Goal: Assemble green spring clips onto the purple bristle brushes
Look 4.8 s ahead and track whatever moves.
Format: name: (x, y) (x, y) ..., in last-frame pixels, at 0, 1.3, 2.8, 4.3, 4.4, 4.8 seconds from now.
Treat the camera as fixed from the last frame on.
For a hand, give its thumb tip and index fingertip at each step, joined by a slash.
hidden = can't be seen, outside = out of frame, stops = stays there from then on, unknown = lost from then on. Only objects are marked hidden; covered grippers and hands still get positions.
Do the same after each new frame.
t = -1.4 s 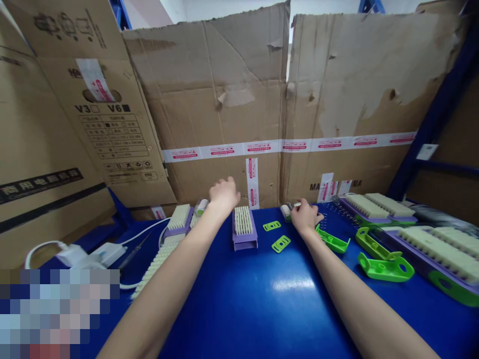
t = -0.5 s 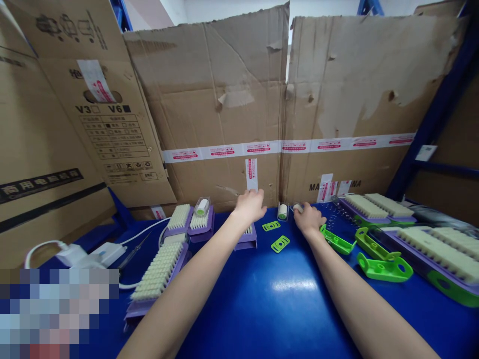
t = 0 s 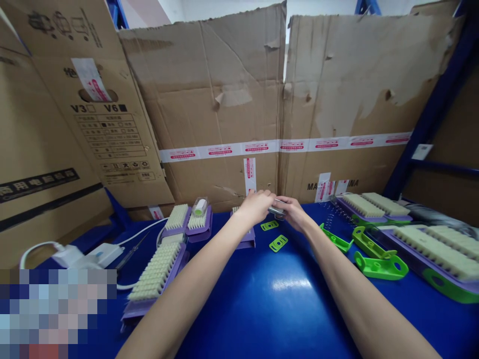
white roller in clear holder: (272, 207) (169, 239) (248, 202) hidden hidden (257, 204)
white roller in clear holder: (278, 211) (282, 208) (320, 208) hidden (321, 209) (324, 210)
left hand: (268, 209)/(274, 201) (177, 239)/(173, 228) (247, 210)/(244, 200) (258, 216)/(256, 208) (258, 215)/(256, 207) (257, 212)/(253, 203)
right hand: (273, 201)/(270, 200) (275, 210)/(280, 199) (310, 201)/(324, 199) unknown

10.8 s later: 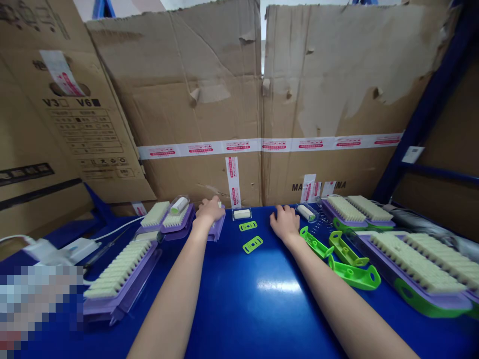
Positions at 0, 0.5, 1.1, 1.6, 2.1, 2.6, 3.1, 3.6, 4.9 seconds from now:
white roller in clear holder: (306, 212) (306, 212) (306, 212) (301, 208) (290, 210) (279, 211) (267, 217) (267, 214) (287, 211)
left hand: (221, 210)/(219, 203) (220, 210)/(218, 203) (220, 210)/(217, 203) (250, 215)/(250, 209) (250, 220)/(247, 216) (246, 217)/(243, 213) (247, 219)/(244, 217) (241, 219)/(237, 213) (241, 219)/(237, 207)
right hand: (275, 213)/(276, 210) (280, 211)/(281, 211) (277, 212)/(278, 208) (285, 215)/(290, 209) (286, 213)/(286, 209) (279, 215)/(278, 207) (267, 222)/(265, 208) (268, 218)/(268, 202) (287, 216)/(290, 207)

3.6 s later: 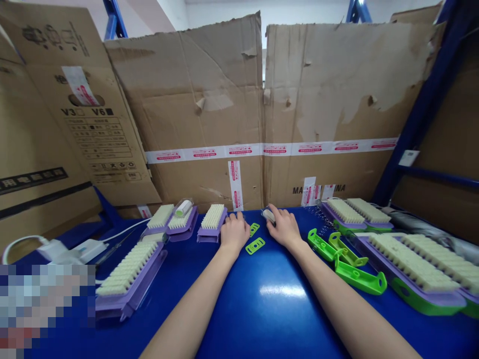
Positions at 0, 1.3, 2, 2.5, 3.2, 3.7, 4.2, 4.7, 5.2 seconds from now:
white roller in clear holder: (183, 208) (183, 208) (183, 208) (183, 208) (183, 208) (183, 208) (184, 206) (230, 193) (250, 199)
white roller in clear holder: (269, 215) (287, 213) (300, 214) (312, 216) stops
left hand: (243, 221)/(240, 216) (244, 221)/(240, 209) (261, 214)/(254, 204) (266, 240)/(264, 229) (254, 230)/(256, 230) (284, 223)/(285, 220) (193, 202)/(183, 198) (232, 195)/(226, 193) (276, 210)/(278, 205)
right hand: (270, 220)/(270, 205) (289, 218)/(291, 209) (286, 208)/(287, 196) (275, 217)/(272, 211) (281, 216)/(279, 214) (287, 209)/(287, 203) (270, 223)/(264, 218) (287, 221)/(289, 222) (278, 209)/(280, 204)

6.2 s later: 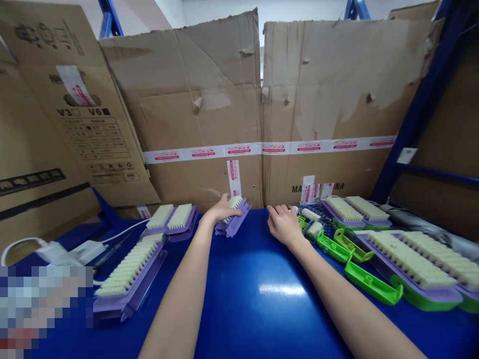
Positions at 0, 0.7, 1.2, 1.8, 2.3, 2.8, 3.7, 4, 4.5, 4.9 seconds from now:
purple bristle brush: (234, 215) (252, 216) (248, 214) (246, 215) (245, 212) (243, 207) (243, 212) stops
green plastic brush cover: (373, 284) (373, 284) (373, 284) (333, 292) (291, 247) (268, 223) (266, 220) (268, 221) (273, 220) (272, 220)
left hand: (242, 212)/(231, 193) (249, 220)/(255, 205) (249, 223)/(253, 205) (248, 224)/(252, 205) (244, 222)/(248, 202) (242, 218)/(245, 199) (243, 221)/(247, 201) (243, 220)/(247, 201) stops
right hand: (271, 215)/(268, 208) (262, 220)/(264, 201) (282, 226)/(277, 217) (330, 290)/(311, 264) (268, 226)/(253, 216) (265, 206)/(264, 207) (269, 212)/(265, 210) (269, 214)/(268, 216) (271, 211)/(272, 211) (271, 207)/(270, 205)

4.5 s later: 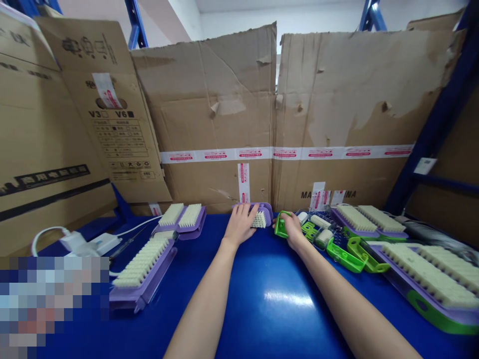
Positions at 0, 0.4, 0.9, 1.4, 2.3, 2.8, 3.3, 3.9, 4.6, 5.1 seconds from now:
green plastic brush cover: (282, 224) (281, 225) (282, 218) (279, 211) (273, 206) (271, 209) (269, 211) (268, 202) (270, 219) (267, 200)
left hand: (253, 225)/(259, 205) (253, 225)/(259, 206) (255, 225)/(260, 206) (260, 226)/(262, 206) (261, 226)/(265, 209) (260, 226)/(264, 208) (260, 225)/(265, 208) (264, 220)/(260, 202) (263, 225)/(257, 210) (262, 215)/(245, 197)
right hand: (280, 215)/(281, 215) (280, 212)/(279, 209) (285, 210)/(284, 202) (281, 211)/(278, 200) (278, 211)/(272, 202) (276, 213)/(270, 202) (268, 218)/(267, 199) (269, 217)/(273, 197) (274, 212)/(265, 210) (263, 215)/(267, 203)

